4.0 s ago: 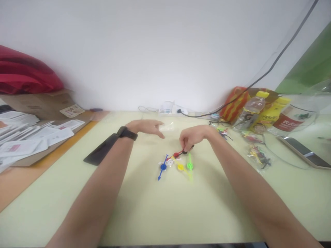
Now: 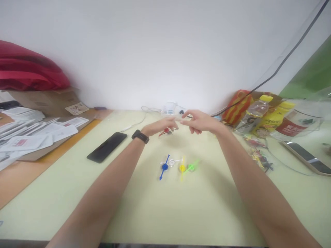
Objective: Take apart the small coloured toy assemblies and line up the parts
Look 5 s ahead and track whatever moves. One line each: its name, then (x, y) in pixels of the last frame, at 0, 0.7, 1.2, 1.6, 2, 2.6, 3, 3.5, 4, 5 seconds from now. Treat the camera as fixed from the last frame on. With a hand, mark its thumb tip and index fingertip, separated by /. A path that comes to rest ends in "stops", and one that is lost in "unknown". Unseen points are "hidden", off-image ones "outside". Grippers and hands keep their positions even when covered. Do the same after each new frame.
clear plastic bag: (173, 125) (178, 128) (174, 124) (172, 122) (174, 124) (178, 123) (180, 123) (175, 124) (178, 121) (183, 124)
red plastic arrow spinner: (166, 130) (173, 130) (169, 128) (168, 126) hidden hidden hidden (172, 128) hidden hidden
black plastic arrow spinner: (170, 132) (178, 130) hidden hidden hidden hidden hidden hidden hidden hidden
yellow plastic arrow spinner: (182, 168) (182, 168) (182, 168) (182, 163) (185, 110) (192, 105) (185, 130) (177, 127) (179, 126) (184, 136)
white plastic arrow spinner: (172, 163) (172, 163) (172, 163) (172, 163) (172, 163) (172, 163) (172, 163) (172, 163) (173, 162) (188, 112)
left hand: (177, 127)/(179, 129) (178, 122)/(184, 124) (175, 128)/(174, 127) (178, 130)/(177, 129) (183, 135)/(182, 131) (188, 137)/(184, 133) (189, 138)/(187, 133) (176, 123)/(175, 125) (183, 126)/(181, 125) (189, 135)/(188, 130)
right hand: (178, 123)/(183, 121) (187, 111)/(189, 113) (187, 145)/(189, 144) (183, 156)/(182, 154) (193, 104)/(195, 103) (199, 97)/(194, 96) (189, 114)/(185, 114) (186, 148)/(184, 148) (185, 161)/(183, 160) (197, 109)/(193, 105)

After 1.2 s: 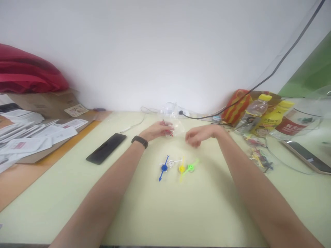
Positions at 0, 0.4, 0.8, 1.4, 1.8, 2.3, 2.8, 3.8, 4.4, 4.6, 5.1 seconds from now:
clear plastic bag: (173, 124) (171, 122) (174, 125) (178, 124) (180, 124) (175, 124) (177, 122) (183, 124) (185, 125) stops
yellow plastic arrow spinner: (182, 169) (182, 164) (183, 110) (191, 105) (184, 130) (177, 127) (178, 126) (183, 136) (187, 136) stops
white plastic arrow spinner: (172, 164) (172, 164) (172, 164) (172, 164) (172, 164) (172, 164) (173, 163) (187, 112) (186, 118) (186, 121) (184, 128)
left hand: (175, 128)/(173, 128) (177, 130)/(176, 129) (183, 135)/(181, 132) (187, 137)/(184, 133) (188, 138)/(186, 134) (176, 123)/(174, 126) (182, 126)/(180, 126) (188, 136)/(188, 130) (188, 141)/(188, 134) (187, 142)/(188, 135) (188, 142)/(187, 139)
right hand: (187, 146)/(188, 144) (182, 156)/(182, 154) (192, 105)/(194, 103) (197, 97)/(192, 96) (188, 114)/(184, 115) (185, 148)/(184, 148) (185, 161)/(183, 160) (196, 109)/(192, 105) (192, 112)/(187, 110) (190, 115)/(186, 114) (189, 117)/(185, 116)

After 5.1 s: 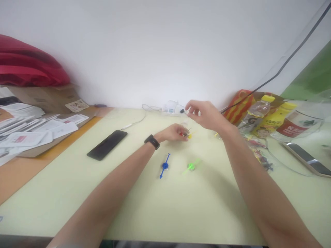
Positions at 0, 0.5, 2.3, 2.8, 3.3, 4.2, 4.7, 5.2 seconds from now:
blue plastic arrow spinner: (165, 165) (165, 165) (168, 147) (192, 110) (193, 115) (193, 119) (191, 118) (196, 119)
right hand: (191, 115)/(187, 114) (191, 118)/(192, 117) (176, 150)/(174, 151) (196, 110)/(200, 115) (197, 114)/(195, 116) (197, 116)/(194, 118) (197, 112)/(193, 114) (201, 113)/(196, 113)

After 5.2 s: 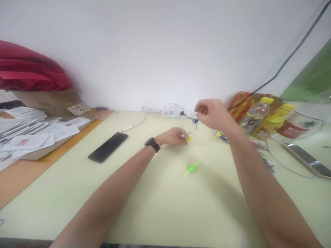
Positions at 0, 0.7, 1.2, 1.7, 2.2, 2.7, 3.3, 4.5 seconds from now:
clear plastic bag: (190, 128) (180, 123) (182, 123) (188, 125) (189, 126) (190, 127) (190, 128) (187, 133)
yellow plastic arrow spinner: (189, 138) (182, 132) (183, 133) (187, 137) (189, 138) (190, 138) (190, 138) (190, 142)
blue plastic arrow spinner: (195, 121) (180, 128) (182, 129) (187, 132) (189, 133) (190, 134) (190, 135) (188, 139)
green plastic arrow spinner: (191, 169) (191, 169) (190, 158) (191, 116) (189, 116) (190, 119) (188, 126) (184, 137)
left hand: (188, 144)/(189, 141) (183, 132)/(182, 128) (184, 135)/(184, 129) (187, 140)/(188, 133) (188, 141)/(190, 135) (189, 142)/(190, 136) (189, 143)/(188, 138) (192, 134)/(189, 130)
right hand: (201, 115)/(195, 115) (191, 145)/(190, 143) (186, 159)/(186, 158) (189, 111)/(190, 112) (190, 111)/(189, 113) (190, 115)/(189, 117) (189, 116)/(189, 118) (191, 111)/(191, 114)

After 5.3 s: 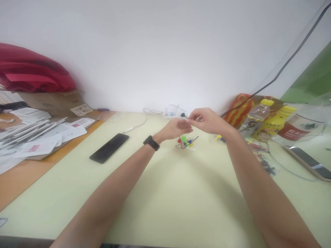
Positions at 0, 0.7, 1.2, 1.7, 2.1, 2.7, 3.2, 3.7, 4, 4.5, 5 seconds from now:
clear plastic bag: (187, 135) (185, 134) (179, 128) (184, 131) (183, 127) (183, 118) (185, 117) (183, 115) (184, 116) (184, 114) (181, 116)
red plastic arrow spinner: (179, 141) (179, 141) (171, 132) (177, 139) (174, 136) (176, 129) (178, 128) (173, 125) (175, 127) (174, 125) (173, 126)
black plastic arrow spinner: (183, 145) (182, 144) (175, 136) (182, 142) (179, 139) (181, 133) (183, 131) (179, 129) (180, 131) (179, 130) (177, 130)
yellow plastic arrow spinner: (190, 145) (190, 144) (182, 137) (190, 141) (187, 138) (190, 132) (193, 130) (188, 128) (190, 129) (190, 129) (188, 128)
blue plastic arrow spinner: (190, 142) (189, 142) (181, 134) (189, 138) (186, 134) (189, 129) (191, 128) (186, 125) (189, 127) (188, 125) (186, 125)
green plastic arrow spinner: (184, 138) (183, 139) (175, 131) (181, 136) (179, 132) (181, 126) (182, 125) (178, 121) (180, 123) (179, 122) (178, 121)
left hand: (193, 131)/(192, 131) (188, 123)/(187, 124) (184, 117)/(185, 108) (183, 126)/(182, 121) (183, 117)/(177, 117) (178, 100)/(176, 108) (182, 110)/(178, 109) (181, 104)/(175, 104) (179, 104)/(176, 104) (179, 102)/(177, 100) (181, 100)/(177, 98)
right hand: (189, 122)/(189, 125) (187, 124)/(190, 127) (190, 124)/(190, 127) (192, 124)/(190, 126) (191, 119)/(191, 120) (190, 109)/(191, 107) (192, 104)/(194, 105) (191, 104)/(194, 107) (193, 104)/(194, 106) (194, 104)/(193, 104) (189, 112)/(191, 114)

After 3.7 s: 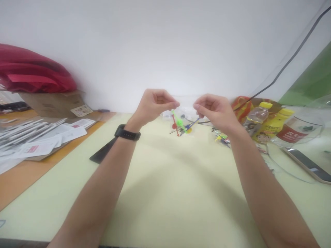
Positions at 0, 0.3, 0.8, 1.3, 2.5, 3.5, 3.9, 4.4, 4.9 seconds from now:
clear plastic bag: (185, 116) (186, 117) (185, 116) (183, 117) (185, 116) (185, 120) (185, 119) (185, 122) (181, 123)
left hand: (182, 106)/(176, 105) (180, 106)/(177, 105) (181, 104)/(179, 102) (182, 102)/(179, 100) (183, 106)/(184, 104) (179, 106)/(180, 103) (179, 99)/(181, 101) (186, 114)/(187, 106) (187, 111)/(185, 111)
right hand: (193, 106)/(195, 109) (194, 106)/(195, 107) (195, 106)/(194, 106) (190, 113)/(192, 115) (192, 110)/(189, 108) (199, 107)/(194, 107) (195, 107)/(195, 105) (189, 109)/(188, 112) (190, 112)/(191, 116)

